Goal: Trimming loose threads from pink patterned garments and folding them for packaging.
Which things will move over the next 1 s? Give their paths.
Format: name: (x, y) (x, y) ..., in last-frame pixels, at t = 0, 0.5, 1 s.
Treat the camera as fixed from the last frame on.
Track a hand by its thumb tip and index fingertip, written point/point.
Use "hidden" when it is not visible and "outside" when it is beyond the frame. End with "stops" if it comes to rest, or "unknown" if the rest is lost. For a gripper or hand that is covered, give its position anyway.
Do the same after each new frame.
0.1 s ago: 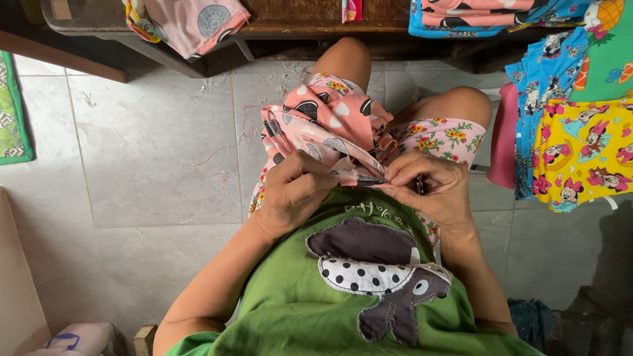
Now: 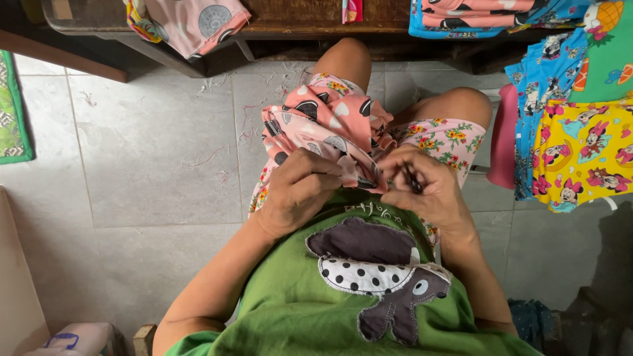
small black thread snips: (411, 180) (384, 187) (382, 191)
left hand: (336, 181)/(344, 184) (344, 190)/(357, 189) (357, 200)/(359, 196)
right hand: (377, 193)/(381, 166) (368, 197)/(370, 179) (371, 199)/(371, 191)

